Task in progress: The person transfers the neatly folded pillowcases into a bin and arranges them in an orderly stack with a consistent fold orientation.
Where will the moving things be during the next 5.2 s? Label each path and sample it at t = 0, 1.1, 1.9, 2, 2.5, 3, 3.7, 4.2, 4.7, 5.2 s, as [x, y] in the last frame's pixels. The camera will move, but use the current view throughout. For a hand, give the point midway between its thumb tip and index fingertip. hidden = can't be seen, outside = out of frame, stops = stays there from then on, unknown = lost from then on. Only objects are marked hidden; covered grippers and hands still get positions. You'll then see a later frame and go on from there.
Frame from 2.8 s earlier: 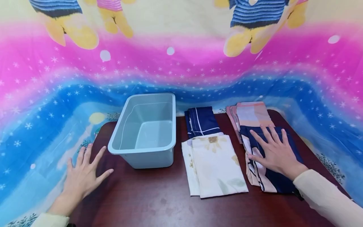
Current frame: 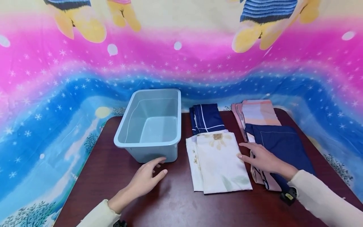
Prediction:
left hand: [168, 165] [185, 163] [190, 161] [191, 161] [191, 159] [194, 157] [197, 157] [200, 158] stops

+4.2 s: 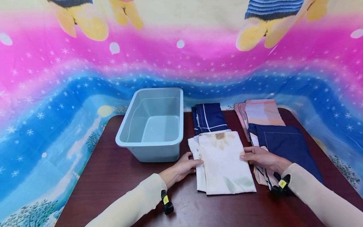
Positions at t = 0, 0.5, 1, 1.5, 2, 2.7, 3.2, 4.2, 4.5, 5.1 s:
white floral folded pillowcase: [222, 162] [222, 162] [222, 162] [223, 163] [223, 161] [224, 156] [225, 153] [220, 143] [215, 140] [205, 136]
left hand: [202, 158] [205, 157] [203, 157] [204, 158] [204, 155] [205, 150] [205, 146] [200, 133] [195, 129] [185, 125]
right hand: [241, 154] [242, 155] [241, 154] [242, 153] [243, 151] [245, 146] [246, 143] [244, 132] [243, 129] [228, 124]

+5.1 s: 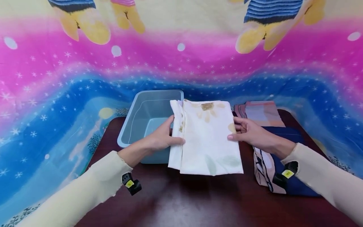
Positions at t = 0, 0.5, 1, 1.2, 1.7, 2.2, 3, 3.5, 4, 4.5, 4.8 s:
white floral folded pillowcase: [205, 137] [196, 132] [187, 128] [184, 126] [176, 122] [169, 119] [158, 114] [154, 111] [153, 112] [152, 114] [152, 116]
left hand: [186, 127] [176, 122] [170, 117] [167, 116] [159, 113] [154, 109] [144, 103] [142, 100] [142, 100] [140, 102] [140, 104]
right hand: [229, 125] [219, 122] [213, 117] [210, 116] [202, 114] [195, 111] [182, 107] [178, 103] [177, 104] [173, 106] [173, 107]

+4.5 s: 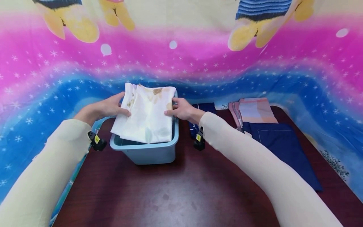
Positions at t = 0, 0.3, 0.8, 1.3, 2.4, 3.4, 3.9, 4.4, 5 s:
white floral folded pillowcase: [145, 114] [145, 116] [146, 116] [147, 120] [148, 122] [153, 131] stops
left hand: [133, 102] [132, 104] [133, 105] [135, 109] [136, 113] [141, 114] [143, 112] [147, 113] [156, 113]
right hand: [167, 106] [167, 106] [166, 107] [163, 112] [164, 117] [163, 110] [166, 108] [172, 108] [181, 110]

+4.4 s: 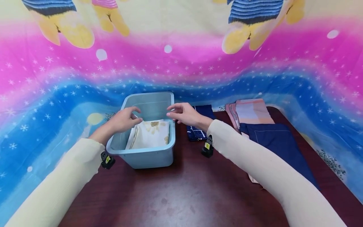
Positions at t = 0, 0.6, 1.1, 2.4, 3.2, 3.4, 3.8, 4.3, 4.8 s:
left hand: [143, 116] [152, 116] [161, 119] [185, 125] [202, 132] [203, 133] [207, 136] [203, 137] [200, 135]
right hand: [169, 112] [177, 113] [187, 115] [205, 115] [215, 115] [217, 116] [217, 117] [219, 117] [222, 119]

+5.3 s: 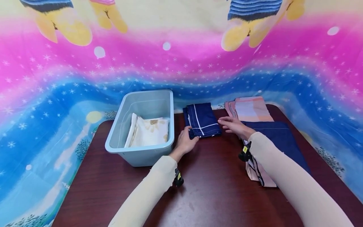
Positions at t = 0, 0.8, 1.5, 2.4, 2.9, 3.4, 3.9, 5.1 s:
navy folded pillowcase with white stripes: [202, 120] [202, 120] [206, 131] [208, 141] [209, 141] [211, 139] [213, 137] [216, 131]
left hand: [196, 131] [196, 131] [194, 132] [199, 141] [199, 140] [199, 136] [200, 136] [201, 129]
right hand: [221, 120] [220, 122] [223, 129] [223, 136] [224, 135] [227, 132] [229, 131] [234, 122]

